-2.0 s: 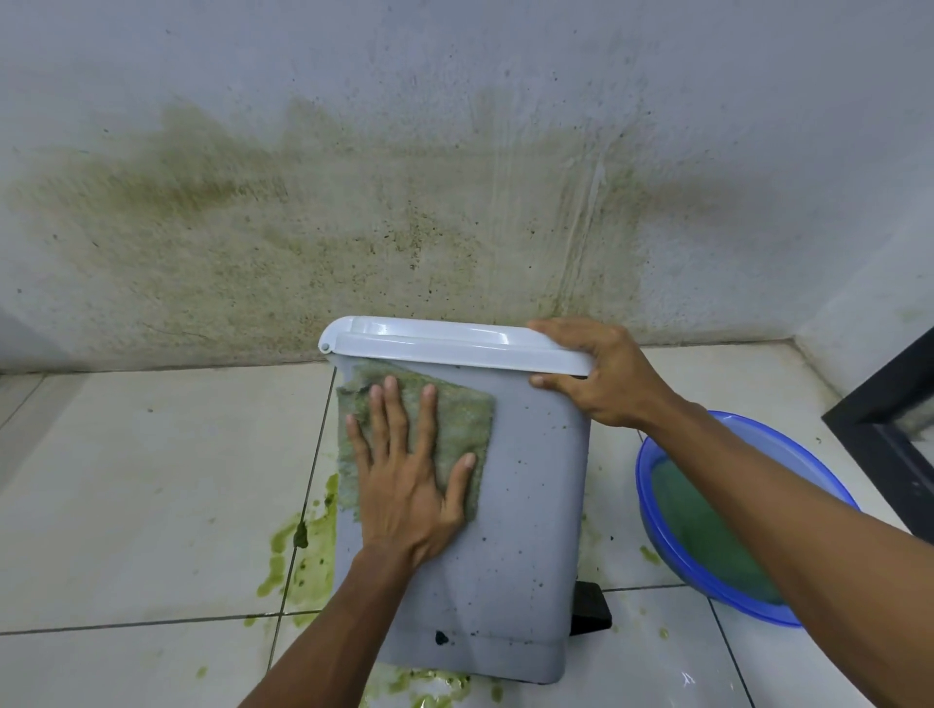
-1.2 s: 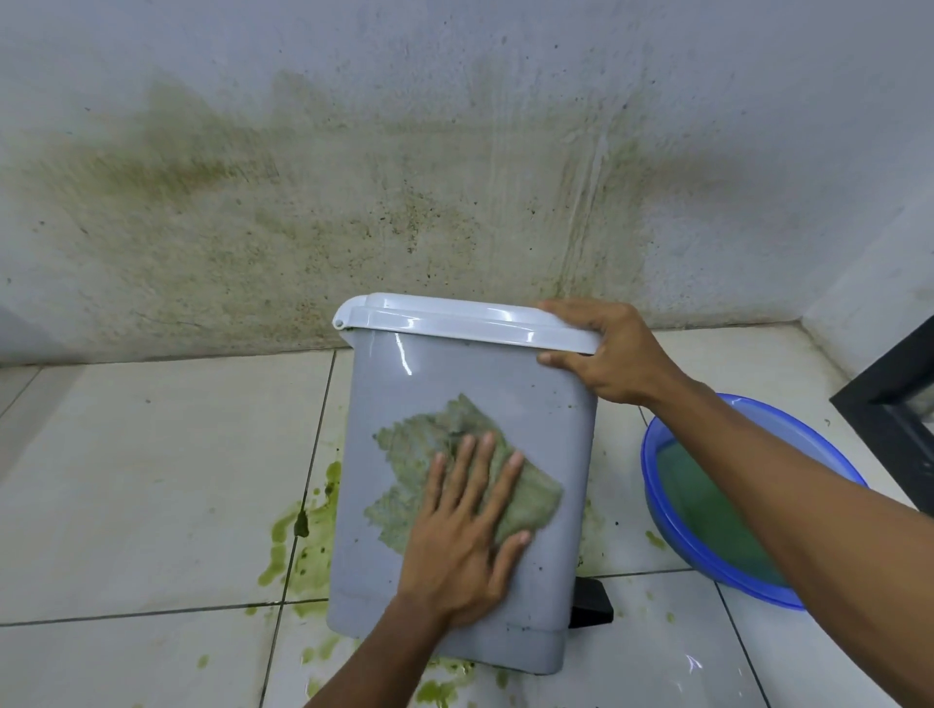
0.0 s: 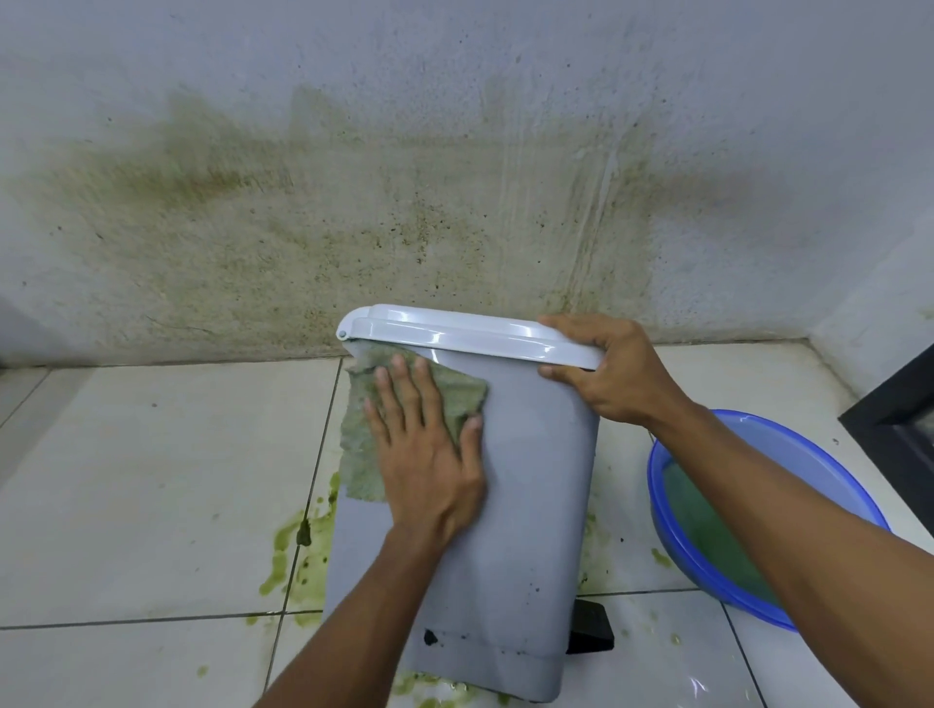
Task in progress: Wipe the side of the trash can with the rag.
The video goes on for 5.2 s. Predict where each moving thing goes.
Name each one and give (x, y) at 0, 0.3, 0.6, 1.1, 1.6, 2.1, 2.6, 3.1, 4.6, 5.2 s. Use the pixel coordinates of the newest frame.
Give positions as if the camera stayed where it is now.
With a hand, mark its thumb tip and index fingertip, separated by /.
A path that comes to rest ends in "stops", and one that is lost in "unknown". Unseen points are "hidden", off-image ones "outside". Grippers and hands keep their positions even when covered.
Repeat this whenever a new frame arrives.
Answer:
gray pedal trash can with white lid: (464, 493) (464, 496) (464, 497) (462, 495) (462, 493) (459, 484) (457, 460) stops
green rag: (407, 419) (465, 435) (486, 432) (494, 476) (506, 467) (438, 435) (455, 466) (462, 495) (487, 547) (496, 590)
left hand: (466, 413)/(412, 362) (533, 450)/(485, 383) (553, 452)/(517, 381) (565, 519)/(531, 435) (576, 494)/(546, 422) (502, 442)/(463, 379) (521, 492)/(493, 425) (521, 528)/(497, 459) (546, 589)/(534, 517) (545, 643)/(545, 571)
right hand: (542, 373)/(544, 322) (551, 377)/(554, 326) (553, 379)/(556, 326) (550, 377)/(553, 326) (546, 378)/(549, 327) (537, 362)/(542, 316) (522, 339)/(520, 300) (532, 337)/(523, 313) (539, 344)/(529, 321) (540, 344)/(532, 323)

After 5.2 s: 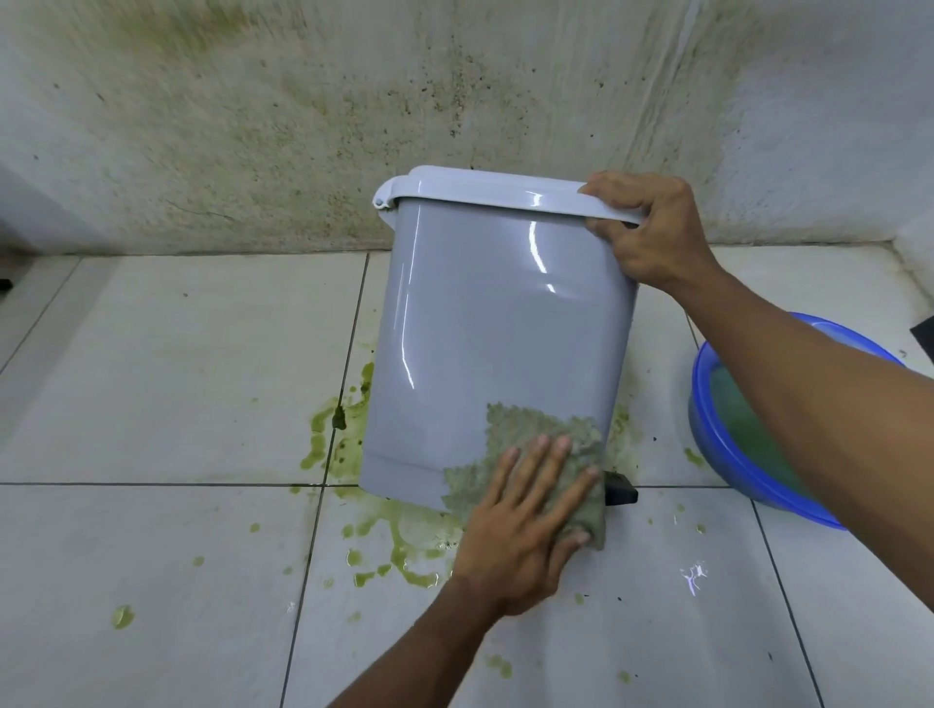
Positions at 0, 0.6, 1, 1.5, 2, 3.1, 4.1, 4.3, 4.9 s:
gray pedal trash can with white lid: (499, 346) (498, 349) (502, 353) (495, 351) (482, 357) (470, 380) (487, 418) (465, 442) (468, 463)
green rag: (530, 472) (501, 463) (468, 455) (493, 401) (474, 331) (363, 371) (292, 316) (279, 302) (307, 320)
left hand: (577, 520)/(582, 456) (547, 490)/(537, 428) (522, 479)/(486, 421) (553, 419)/(520, 357) (521, 354)/(508, 295) (337, 349)/(288, 313) (435, 317)/(404, 243) (338, 287)/(339, 233) (403, 269)/(396, 208)
right hand: (596, 218)/(588, 193) (596, 215)/(587, 190) (597, 220)/(593, 190) (587, 216)/(580, 186) (579, 217)/(566, 183) (562, 298)/(558, 226) (458, 386)/(454, 289) (494, 337)/(469, 291) (365, 531)/(444, 322)

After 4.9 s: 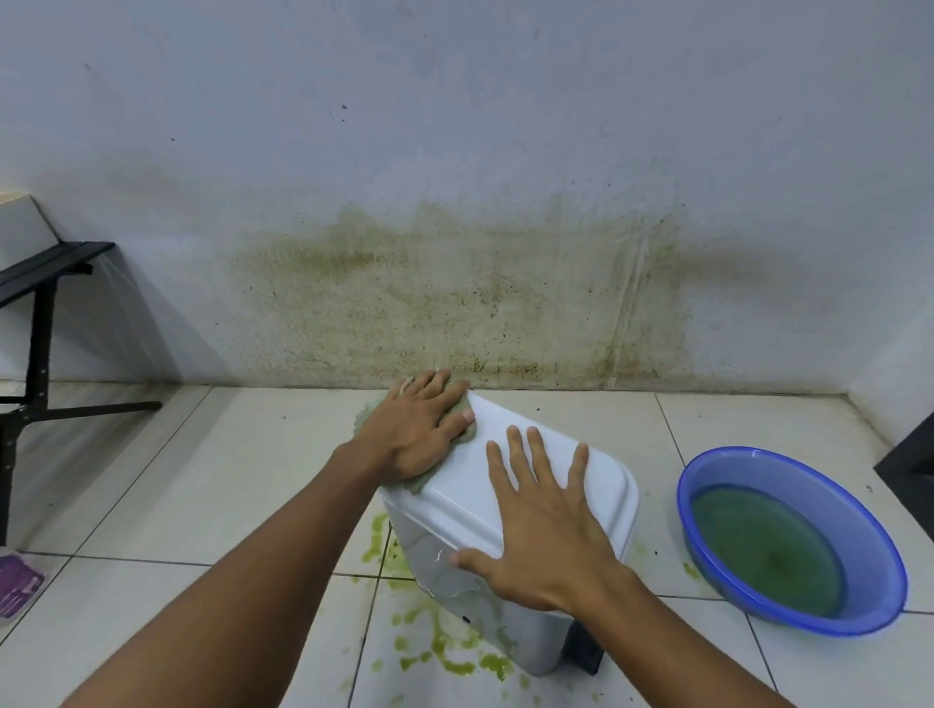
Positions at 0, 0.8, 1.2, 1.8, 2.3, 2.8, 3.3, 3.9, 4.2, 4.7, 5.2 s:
gray pedal trash can with white lid: (504, 523) (552, 478) (547, 473) (528, 451) (529, 444) (533, 436) (526, 426) (522, 418) (516, 415) (517, 413) (513, 403)
green rag: (413, 435) (494, 444) (503, 453) (492, 448) (494, 439) (502, 381) (511, 385) (516, 402) (513, 385) (518, 400) (509, 405)
left hand: (470, 409)/(464, 375) (520, 420)/(492, 413) (540, 432)/(519, 388) (519, 422)/(496, 386) (519, 413)/(498, 378) (489, 351)/(483, 325) (526, 383)/(486, 341) (548, 423)/(526, 371) (546, 386)/(516, 339) (563, 411)/(540, 361) (549, 406)/(520, 357)
right hand: (450, 546)/(492, 438) (552, 433)/(534, 409) (539, 497)/(557, 431) (537, 513)/(542, 403) (554, 485)/(546, 423) (561, 400)/(553, 338) (557, 347)/(550, 297) (554, 337)/(551, 293) (550, 333)/(548, 291) (552, 334)/(550, 293) (549, 326)/(550, 289)

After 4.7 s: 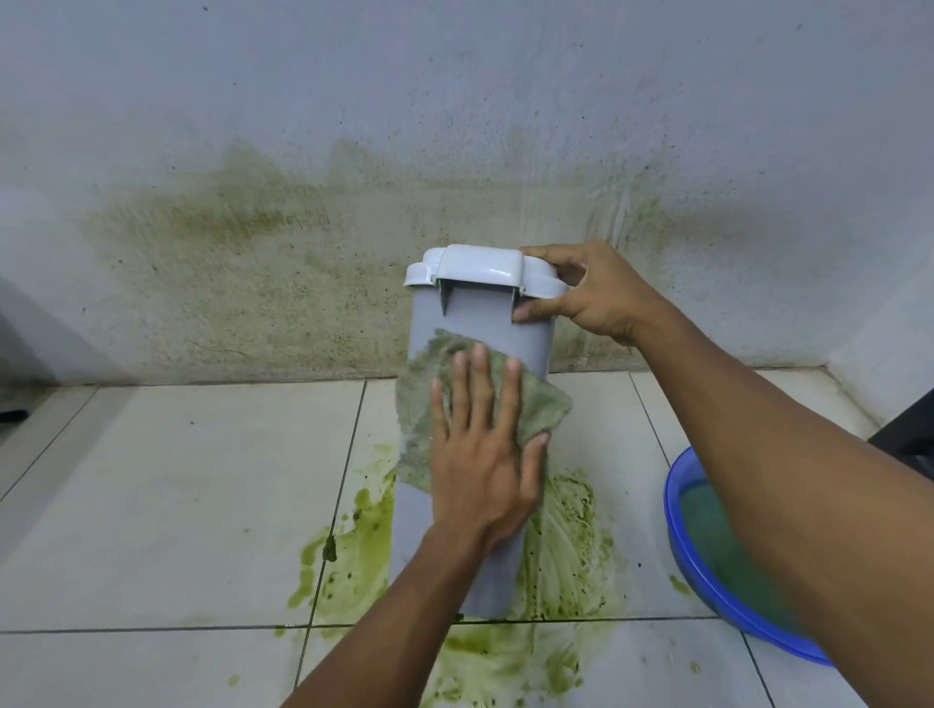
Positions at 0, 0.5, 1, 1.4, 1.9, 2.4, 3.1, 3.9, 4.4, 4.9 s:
gray pedal trash can with white lid: (473, 428) (467, 413) (465, 395) (467, 382) (464, 382) (466, 379) (460, 382) (461, 380) (466, 392) (472, 445)
green rag: (473, 410) (462, 418) (441, 480) (429, 529) (426, 538) (411, 518) (422, 500) (443, 434) (441, 449) (411, 429)
left hand: (534, 422)/(501, 356) (515, 417)/(474, 352) (503, 485)/(469, 422) (476, 553)/(431, 491) (481, 552)/(430, 495) (458, 510)/(388, 471) (476, 472)/(409, 434) (515, 436)/(474, 376) (499, 444)/(444, 383) (363, 370)/(412, 376)
right hand: (517, 319)/(513, 261) (513, 308)/(512, 256) (510, 295)/(512, 247) (515, 287)/(518, 243) (514, 287)/(517, 241) (514, 287)/(517, 242) (510, 291)/(511, 244) (508, 288)/(511, 241) (515, 295)/(518, 246) (517, 350)/(513, 275)

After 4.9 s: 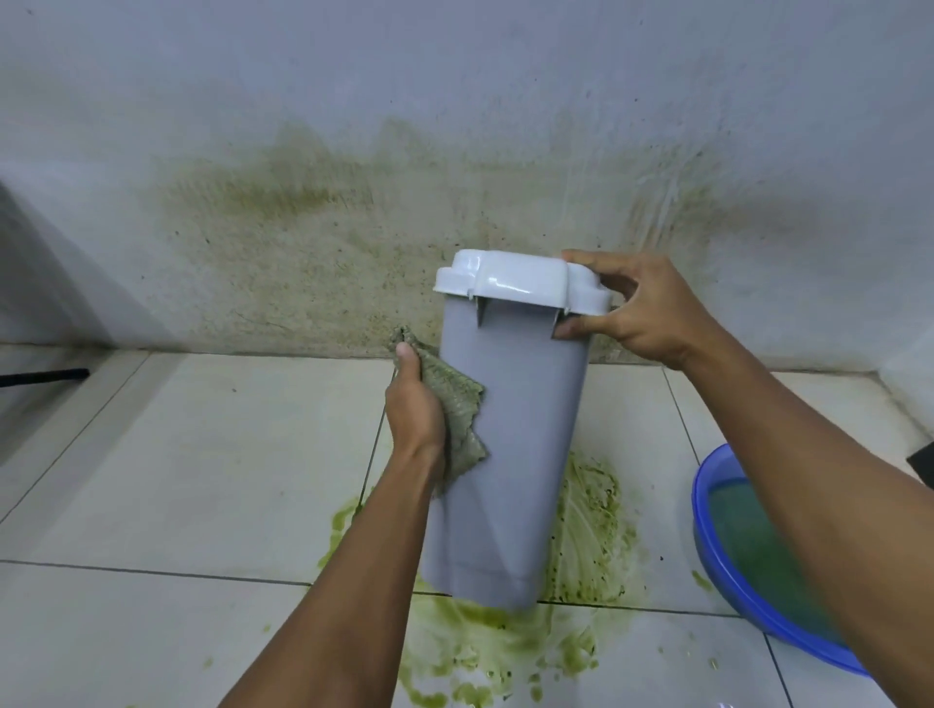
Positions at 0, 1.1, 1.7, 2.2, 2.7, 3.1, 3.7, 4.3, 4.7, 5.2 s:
gray pedal trash can with white lid: (506, 423) (513, 467) (515, 477) (528, 477) (555, 474) (542, 484) (507, 461) stops
green rag: (445, 406) (467, 377) (458, 423) (459, 412) (450, 407) (445, 432) (441, 408) (472, 457) (513, 422) (521, 458)
left hand: (403, 346)/(449, 355) (524, 382)/(495, 327) (551, 399)/(521, 343) (552, 380)/(515, 330) (537, 357)/(478, 311) (541, 396)/(503, 352) (483, 424)/(452, 363) (529, 477)/(507, 416) (578, 435)/(547, 376) (588, 492)/(563, 426)
right hand: (556, 333)/(557, 258) (553, 549)/(541, 427) (608, 566)/(575, 425) (552, 550)/(566, 401) (588, 508)/(586, 391) (599, 509)/(580, 400) (561, 383)/(554, 312) (562, 369)/(560, 312) (567, 373)/(562, 317) (571, 372)/(573, 319)

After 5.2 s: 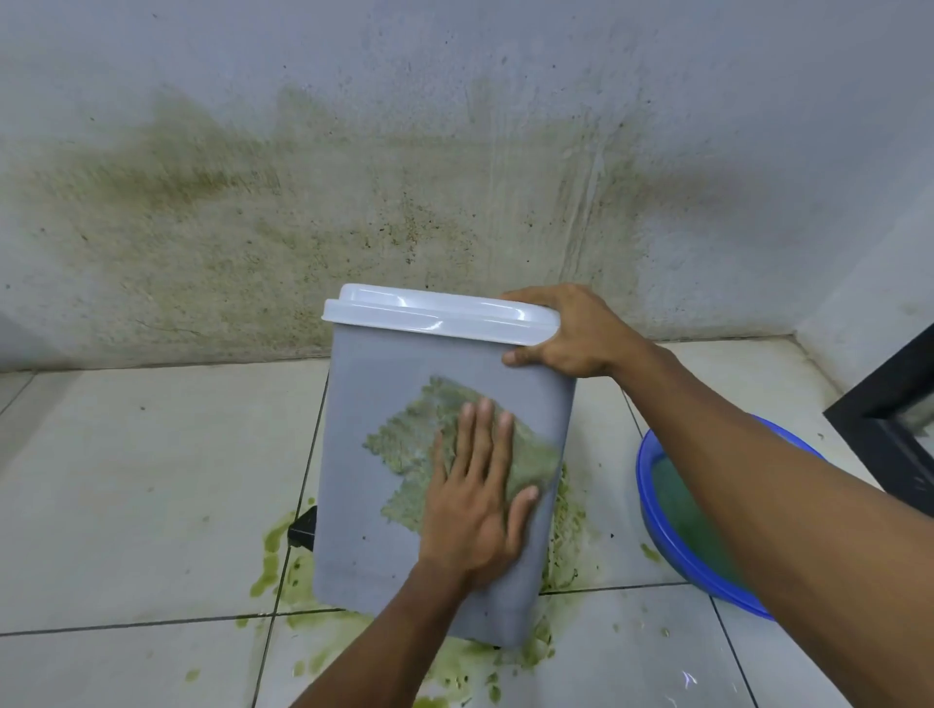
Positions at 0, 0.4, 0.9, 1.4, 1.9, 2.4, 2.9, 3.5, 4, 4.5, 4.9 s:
gray pedal trash can with white lid: (442, 460) (438, 454) (440, 448) (440, 441) (441, 441) (441, 436) (441, 438) (445, 436) (445, 438) stops
green rag: (457, 454) (478, 461) (463, 480) (469, 491) (450, 508) (435, 517) (393, 531) (415, 542) (387, 536) (397, 536) (343, 479)
left hand: (529, 482)/(499, 415) (552, 478)/(520, 413) (524, 495)/(492, 431) (532, 505)/(498, 440) (514, 512)/(475, 451) (498, 507)/(449, 451) (447, 504)/(389, 464) (472, 532)/(420, 482) (438, 509)/(375, 472) (449, 503)/(385, 467) (365, 429)/(305, 430)

